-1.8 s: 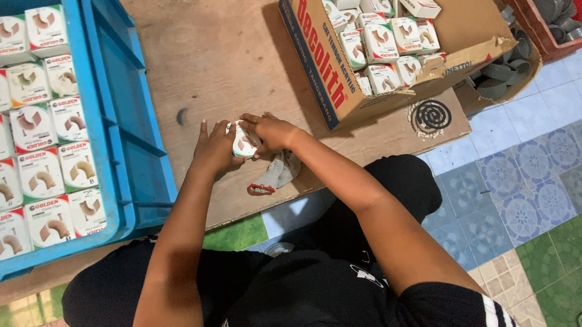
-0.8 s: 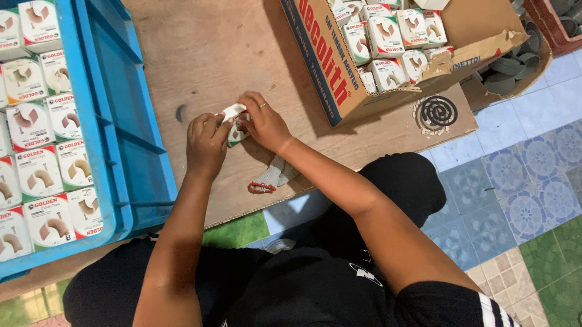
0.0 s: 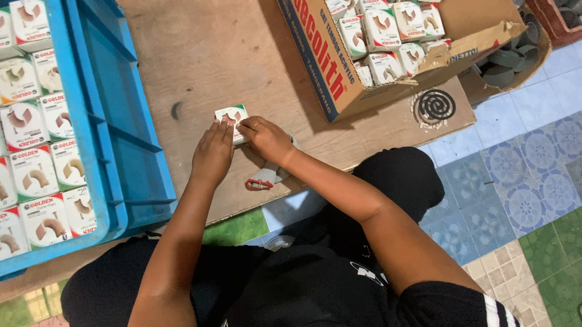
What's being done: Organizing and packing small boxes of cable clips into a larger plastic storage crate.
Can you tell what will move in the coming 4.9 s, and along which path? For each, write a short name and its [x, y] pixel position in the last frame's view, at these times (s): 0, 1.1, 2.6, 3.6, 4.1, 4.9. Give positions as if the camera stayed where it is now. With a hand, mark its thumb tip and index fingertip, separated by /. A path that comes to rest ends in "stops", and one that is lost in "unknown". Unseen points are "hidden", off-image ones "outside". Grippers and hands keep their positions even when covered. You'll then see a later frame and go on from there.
grey cloth glove with red cuff: [271, 173] [266, 165] [263, 153] [263, 157] [262, 152] [260, 148]
left hand: [232, 147]/[231, 127] [240, 151]/[233, 133] [236, 149]/[233, 136] [235, 150]/[216, 112] [233, 157]/[222, 123] [232, 147]/[224, 127]
right hand: [248, 140]/[240, 129] [251, 136]/[247, 131] [231, 154]/[237, 123] [233, 165]/[234, 144] [227, 145]/[231, 124] [216, 139]/[221, 114]

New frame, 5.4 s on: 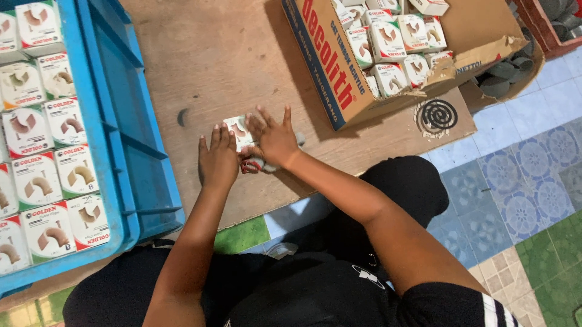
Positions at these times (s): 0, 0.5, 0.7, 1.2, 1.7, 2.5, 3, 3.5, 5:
left hand: [241, 155]/[232, 133] [247, 151]/[232, 132] [247, 156]/[233, 133] [242, 156]/[223, 120] [234, 152]/[226, 124] [245, 157]/[230, 125] [239, 155]/[228, 122] stops
right hand: [242, 151]/[247, 124] [250, 161]/[253, 135] [247, 169]/[248, 146] [233, 143]/[236, 122] [227, 155]/[229, 132] [244, 178]/[247, 151] [239, 152]/[242, 129] [227, 155]/[230, 131] [230, 139]/[236, 118]

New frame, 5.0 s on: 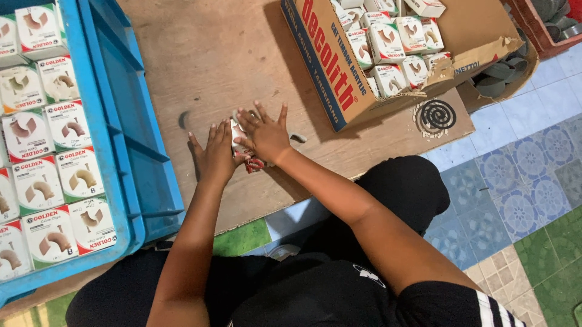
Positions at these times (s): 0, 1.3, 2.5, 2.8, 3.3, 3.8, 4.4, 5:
white Golden cable clip box: [242, 134] [250, 137] [260, 137] [263, 135] [177, 126] outside [45, 167] [123, 203]
grey cloth glove with red cuff: [273, 154] [286, 164] stops
left hand: [244, 158]/[228, 121] [251, 158]/[237, 127] [254, 165]/[243, 122] [255, 169]/[243, 118] [187, 171]/[153, 91] [18, 191]/outside [78, 199]/[38, 151] [119, 224]/[100, 181]
right hand: [233, 140]/[238, 118] [252, 157]/[250, 111] [267, 160]/[256, 121] [272, 162]/[261, 119] [208, 164]/[177, 94] [59, 165]/outside [92, 190]/[54, 141] [134, 203]/[140, 166]

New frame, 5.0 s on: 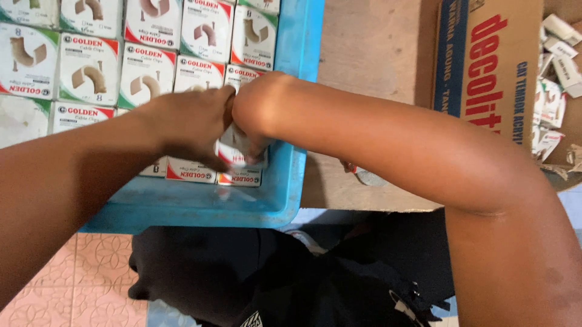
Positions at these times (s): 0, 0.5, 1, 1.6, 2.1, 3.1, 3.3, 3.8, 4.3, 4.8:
white Golden cable clip box: [242, 150] [243, 158] [239, 162] [238, 161] [249, 171] stops
left hand: [236, 173]/[225, 114] [236, 183]/[221, 142] [209, 173]/[247, 149] [227, 145]/[201, 114] [253, 97]/[247, 3] [386, 173]/[410, 121] [364, 179]/[378, 140] [377, 182]/[391, 139] [563, 127]/outside [515, 121]/[546, 76]
right hand: [245, 152]/[260, 114] [244, 149]/[262, 116] [244, 147]/[263, 119] [232, 141]/[257, 122] [268, 105]/outside [392, 177]/[411, 119] [371, 184]/[381, 142] [378, 182]/[388, 138] [581, 131]/outside [538, 124]/[556, 79]

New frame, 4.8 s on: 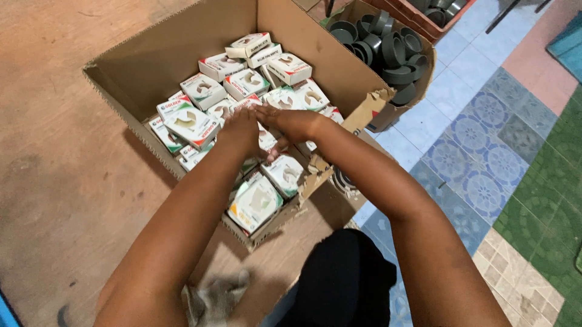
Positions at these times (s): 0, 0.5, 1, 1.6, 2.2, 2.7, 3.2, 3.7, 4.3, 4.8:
white Golden cable clip box: [264, 139] [264, 141] [255, 151] [131, 317] outside outside outside outside stops
grey cloth glove with red cuff: [216, 298] [216, 298] [216, 298] [216, 298] [216, 298] [216, 298] [216, 313] [205, 318] [207, 309] [208, 311]
left hand: [268, 160]/[251, 111] [267, 162]/[245, 115] [257, 181]/[229, 120] outside/[89, 268] outside outside outside outside outside/[118, 324] outside
right hand: [273, 161]/[253, 113] [276, 159]/[252, 114] [264, 178]/[240, 116] outside/[97, 270] outside/[119, 318] outside/[136, 302] [211, 313]/[184, 313] outside outside/[136, 325] outside

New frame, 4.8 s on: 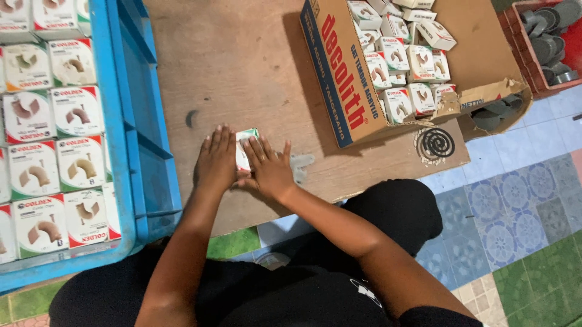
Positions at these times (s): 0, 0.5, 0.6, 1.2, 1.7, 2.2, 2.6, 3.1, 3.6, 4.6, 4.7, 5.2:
grey cloth glove with red cuff: [293, 168] [297, 167] [297, 164] [299, 164] [297, 160] [292, 159] [290, 156] [296, 153] [296, 153] [291, 153] [290, 153] [294, 150]
right hand: [235, 184]/[244, 144] [243, 179]/[251, 146] [240, 168]/[250, 136] [253, 193]/[247, 165] [250, 187]/[244, 164] [232, 165]/[232, 140] [227, 161]/[231, 133] [242, 168]/[249, 139] [245, 175]/[250, 148] [233, 179]/[236, 151] [229, 183]/[234, 152] [236, 167]/[240, 137]

